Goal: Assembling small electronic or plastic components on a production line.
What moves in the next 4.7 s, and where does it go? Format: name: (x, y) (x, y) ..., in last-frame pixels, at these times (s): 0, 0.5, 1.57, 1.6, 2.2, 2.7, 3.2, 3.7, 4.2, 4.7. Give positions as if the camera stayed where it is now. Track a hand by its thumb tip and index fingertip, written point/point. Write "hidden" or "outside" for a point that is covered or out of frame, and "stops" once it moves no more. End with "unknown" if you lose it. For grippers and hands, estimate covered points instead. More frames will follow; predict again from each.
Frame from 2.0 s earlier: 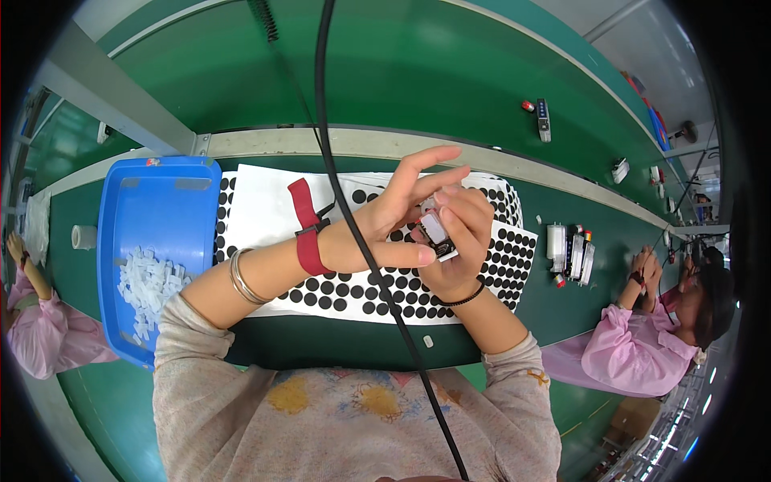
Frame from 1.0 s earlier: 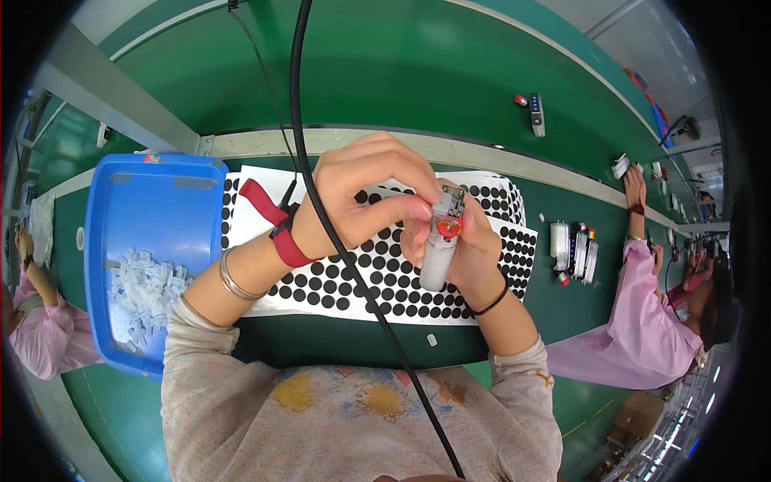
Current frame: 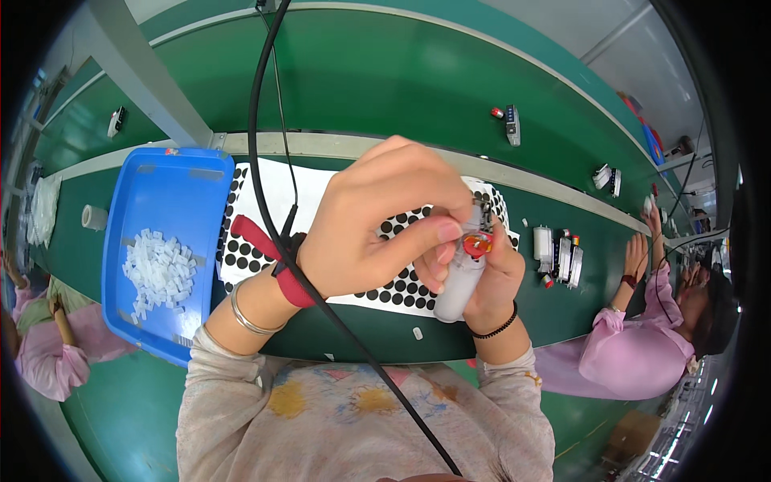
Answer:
clear plastic electronic module with red-capped battery: (465, 263) (416, 292) (471, 281) (467, 275) (402, 109) stops
clear plastic electronic module with red-capped battery: (512, 124) (512, 124) (512, 124) (512, 124) (512, 124) (493, 127) (409, 265) (402, 255) (404, 250) (405, 256)
left hand: (443, 231)/(452, 214) (403, 262)/(410, 251) (423, 282)/(447, 192) (419, 269)/(444, 177) (350, 142)/(362, 87) (363, 192)/(372, 185) (372, 194)/(375, 184) (370, 192)/(373, 183) (392, 200)/(389, 192) (388, 203)/(393, 176)
right hand: (511, 221)/(447, 206) (471, 262)/(406, 238) (428, 290)/(444, 245) (427, 281)/(444, 238) (424, 80)/(436, 74) (501, 97)/(502, 88) (433, 200)/(411, 182) (412, 197)/(393, 190) (413, 191)/(392, 184) (408, 202)/(390, 193)

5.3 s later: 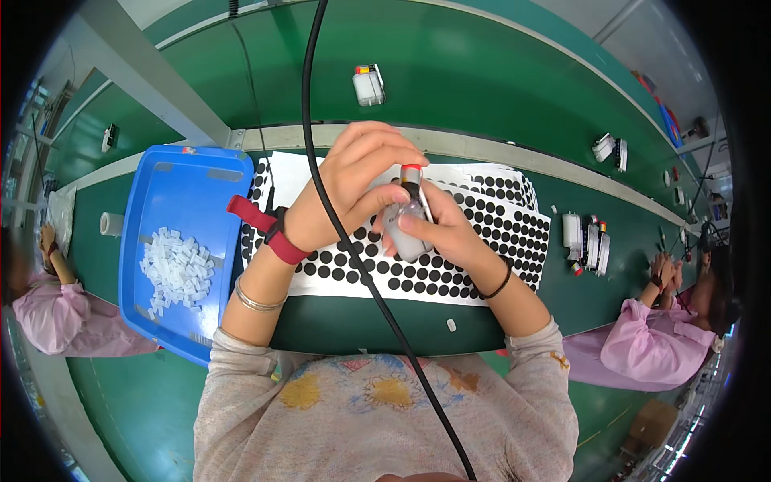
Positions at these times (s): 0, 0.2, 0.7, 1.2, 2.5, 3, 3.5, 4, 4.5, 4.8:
clear plastic electronic module with red-capped battery: (408, 221) (420, 200) (407, 198) (408, 183) (436, 174) (416, 177) (429, 170) (437, 170) (427, 167) (429, 174)
left hand: (410, 203)/(420, 159) (421, 210)/(430, 138) (403, 192)/(420, 162) (420, 206)/(406, 147) (412, 187)/(413, 164) (413, 182)/(396, 144) (425, 189)/(420, 164) (419, 186)/(418, 165) (415, 185)/(414, 166) (413, 183)/(413, 164)
right hand: (401, 219)/(383, 189) (408, 210)/(409, 151) (397, 226)/(400, 162) (405, 204)/(416, 158) (412, 195)/(428, 148) (408, 201)/(423, 151) (418, 194)/(441, 146) (423, 190)/(447, 140) (422, 191)/(434, 145) (408, 195)/(421, 148)

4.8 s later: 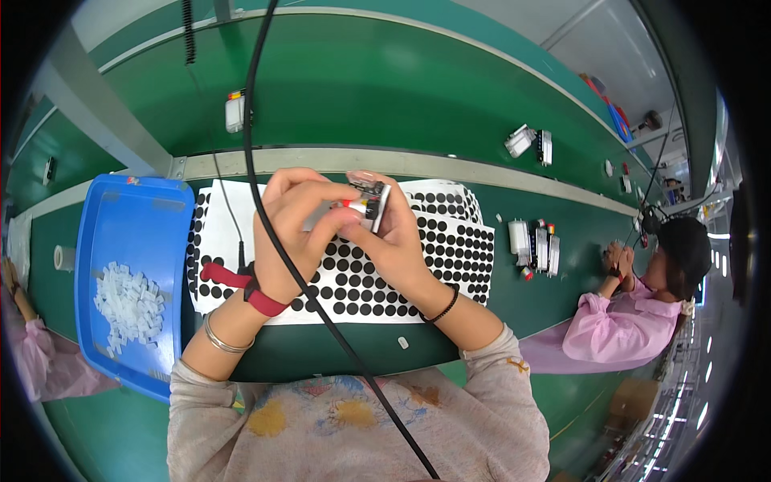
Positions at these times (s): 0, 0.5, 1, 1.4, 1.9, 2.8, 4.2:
clear plastic electronic module with red-capped battery: (364, 205) (354, 206) (381, 194) (460, 191) (501, 224) (444, 254) (360, 250)
left hand: (349, 210)/(348, 192) (344, 208)/(318, 178) (372, 192)/(364, 144) (453, 176)/(460, 135) (495, 209)/(516, 172) (429, 239)/(442, 204) (154, 296)/(150, 279)
right hand: (346, 221)/(357, 171) (335, 234)/(340, 182) (358, 217)/(369, 162) (463, 191)/(457, 155) (523, 216)/(500, 198) (439, 235)/(427, 223) (353, 248)/(346, 221)

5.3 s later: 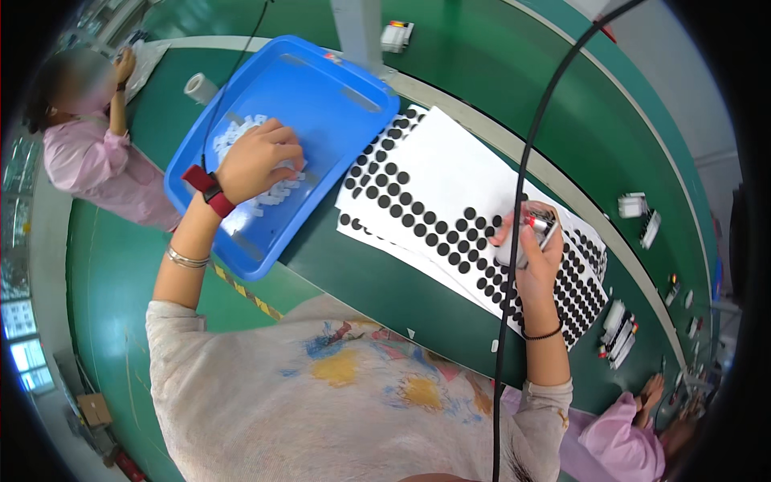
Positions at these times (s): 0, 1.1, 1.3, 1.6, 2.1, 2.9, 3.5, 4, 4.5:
clear plastic electronic module with red-capped battery: (524, 236) (559, 230) (561, 237) (561, 240) (563, 245) (571, 265) (599, 276) (599, 282) (609, 300)
left hand: (291, 173)/(293, 164) (573, 216)/(573, 202) (568, 218)/(566, 206) (567, 218)/(564, 209) (564, 224)/(569, 212) (586, 256)/(601, 242) (592, 268)/(606, 244) (590, 260)/(600, 255) (596, 289)/(609, 274)
right hand: (521, 224)/(525, 203) (551, 225)/(574, 206) (551, 229)/(569, 207) (551, 231)/(571, 211) (553, 237)/(578, 216) (557, 244)/(587, 237) (607, 283)/(598, 245) (619, 291)/(592, 261) (620, 312)/(601, 278)

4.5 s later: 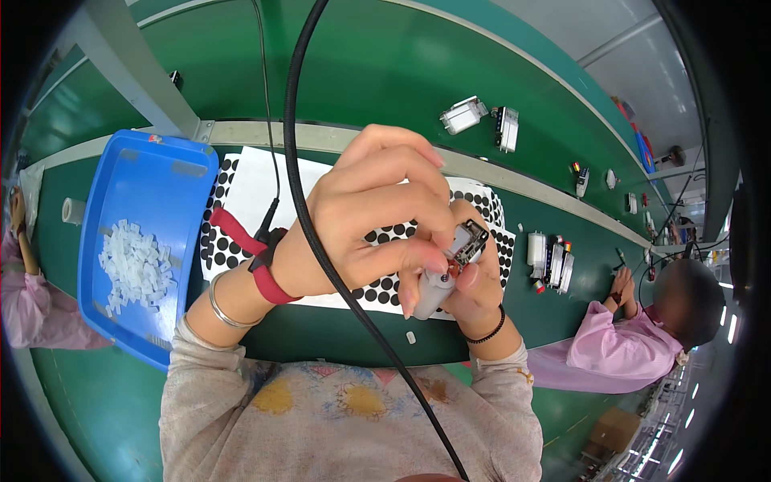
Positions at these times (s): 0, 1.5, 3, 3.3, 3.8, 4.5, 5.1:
clear plastic electronic module with red-capped battery: (449, 265) (344, 104) (318, 108) stops
clear plastic electronic module with red-capped battery: (463, 114) (463, 114) (397, 268) (404, 265) (400, 262) (401, 267) (426, 230)
left hand: (433, 257)/(437, 235) (331, 117)/(320, 44) (347, 228)/(353, 214) (341, 229)/(343, 219) (377, 226)/(378, 218) (405, 211)/(409, 197) (421, 229)/(414, 191)
right hand: (474, 271)/(440, 240) (325, 85)/(351, 77) (418, 210)/(402, 207) (424, 205)/(399, 207) (421, 202)/(397, 201) (423, 207)/(401, 203) (403, 237)/(397, 199)

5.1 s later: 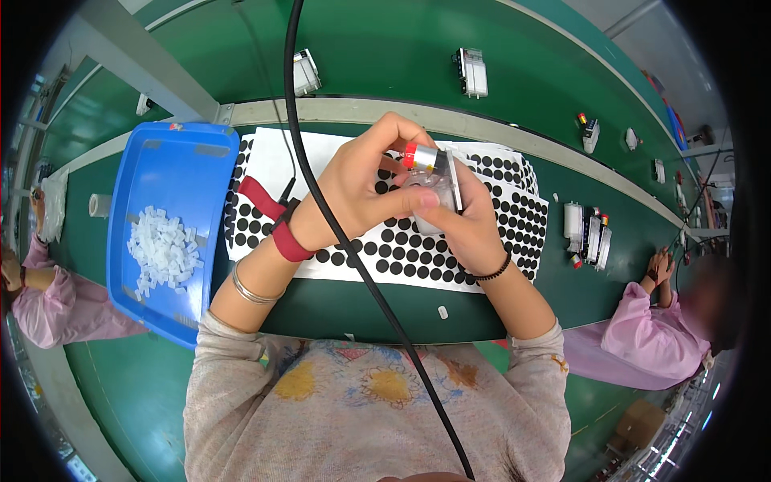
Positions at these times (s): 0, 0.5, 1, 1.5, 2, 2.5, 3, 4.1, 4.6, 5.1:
clear plastic electronic module with red-capped battery: (436, 189) (435, 198) (464, 185) (465, 206) (440, 218) (472, 185) (462, 184) (448, 181) (442, 189) (467, 213)
left hand: (432, 190)/(423, 151) (426, 194)/(447, 141) (448, 195)/(437, 160) (436, 199)/(430, 178) (418, 198)/(411, 158) (450, 210)/(447, 174) (426, 180)/(423, 145) (431, 182)/(402, 128) (431, 198)/(409, 142) (451, 211)/(466, 172)
right hand: (415, 200)/(409, 162) (410, 215)/(417, 175) (437, 191)/(453, 148) (455, 211)/(461, 163) (439, 218)/(441, 183) (444, 209)/(467, 141) (434, 202)/(464, 142) (431, 197)/(454, 142) (434, 202)/(452, 152) (473, 215)/(464, 183)

